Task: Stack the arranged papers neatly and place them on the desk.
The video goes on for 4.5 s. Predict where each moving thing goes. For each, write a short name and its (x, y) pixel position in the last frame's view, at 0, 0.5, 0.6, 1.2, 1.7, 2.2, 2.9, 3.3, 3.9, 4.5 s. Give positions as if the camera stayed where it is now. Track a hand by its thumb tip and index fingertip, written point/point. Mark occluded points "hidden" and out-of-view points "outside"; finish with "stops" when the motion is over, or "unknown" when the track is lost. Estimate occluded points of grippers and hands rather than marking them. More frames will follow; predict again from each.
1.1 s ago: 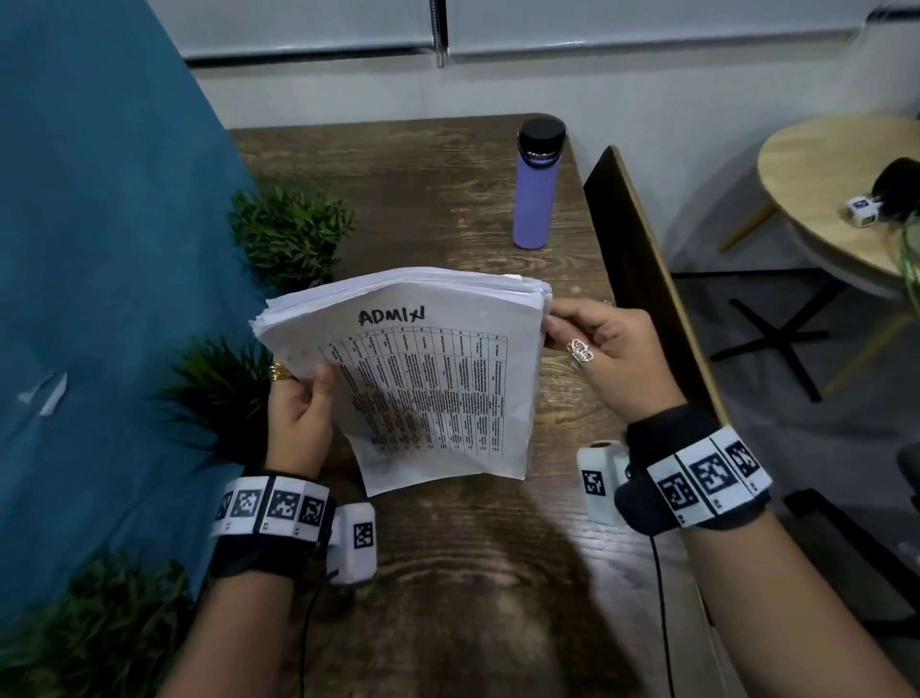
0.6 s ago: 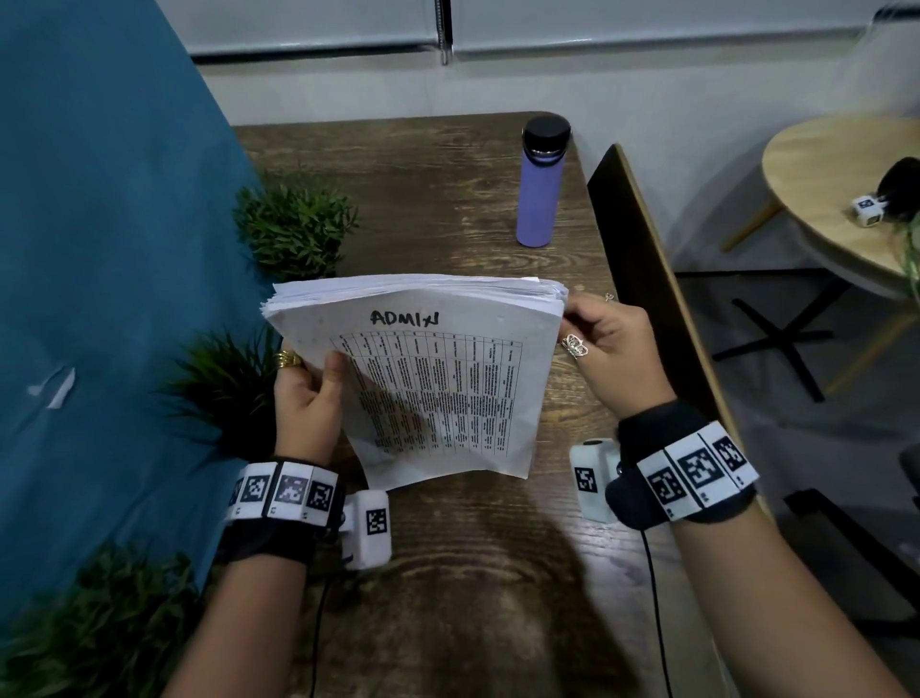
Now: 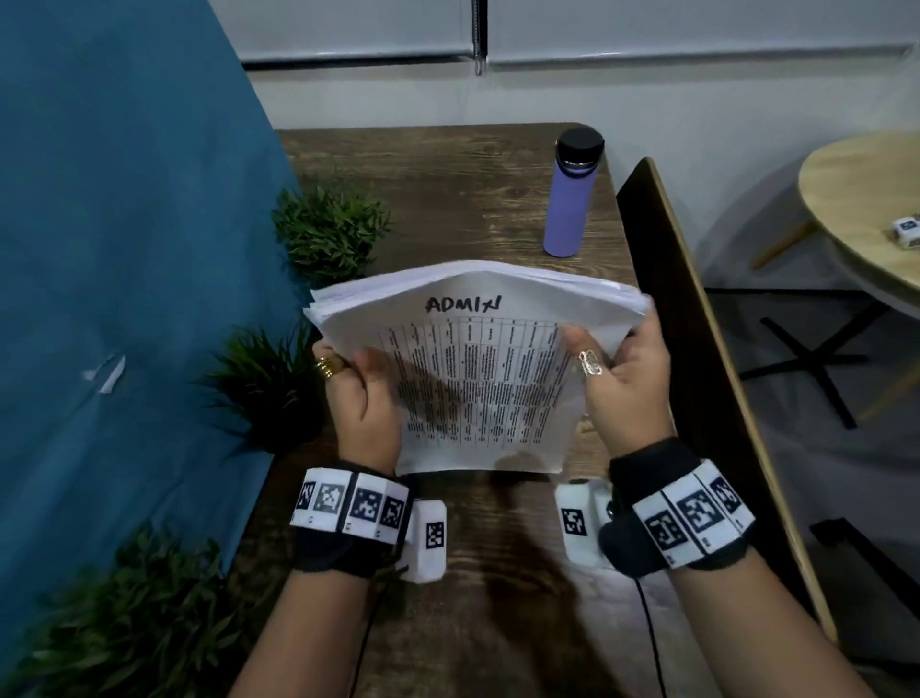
stack of white printed papers marked ADMIN: (479, 366) (469, 377) (465, 364) (490, 372) (486, 375) (491, 375) (490, 374) (487, 376) (493, 353) (494, 365)
left hand: (361, 346)/(368, 322) (383, 369)/(376, 360) (380, 367)/(374, 358) (382, 341)/(374, 336) (388, 350)/(372, 332) (393, 343)/(375, 331) (381, 339)/(375, 324) (372, 331)/(366, 321) (378, 327)/(367, 307) (398, 376)/(394, 364)
right hand: (561, 331)/(592, 304) (519, 363)/(537, 338) (522, 363)/(540, 329) (577, 325)/(619, 293) (603, 302)/(610, 306) (623, 314)/(623, 313) (611, 320)/(613, 312) (600, 393)/(626, 281) (565, 329)/(585, 296) (571, 357)/(575, 323)

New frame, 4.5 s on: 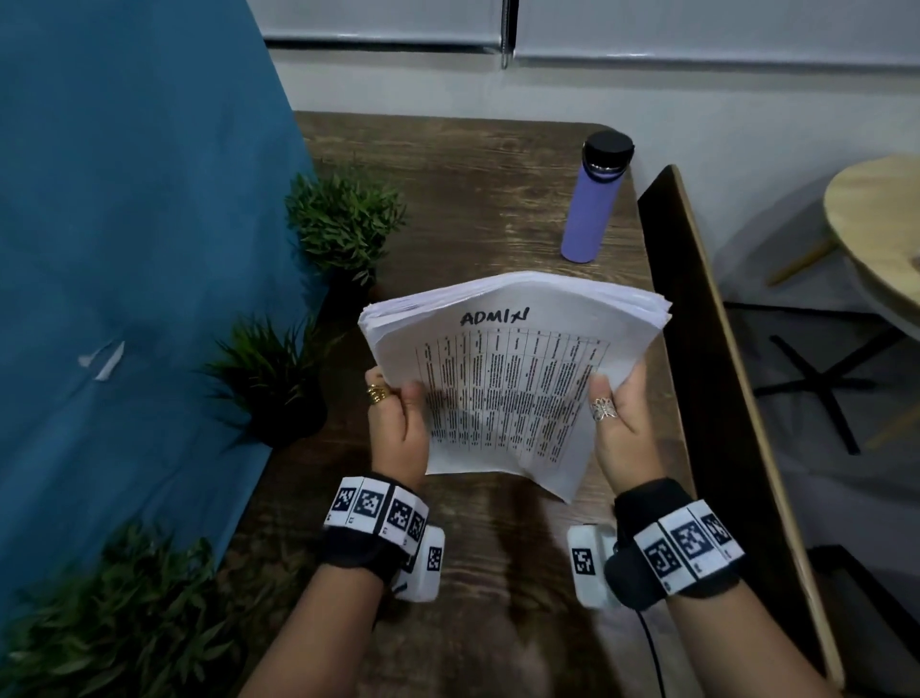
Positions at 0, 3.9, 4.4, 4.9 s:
stack of white printed papers marked ADMIN: (510, 377) (455, 392) stops
left hand: (409, 381)/(404, 367) (368, 439)/(358, 429) (404, 343)/(392, 346) (410, 349)/(394, 328)
right hand: (593, 374)/(600, 339) (496, 473)/(520, 480) (508, 359)/(537, 350) (505, 366)/(527, 357)

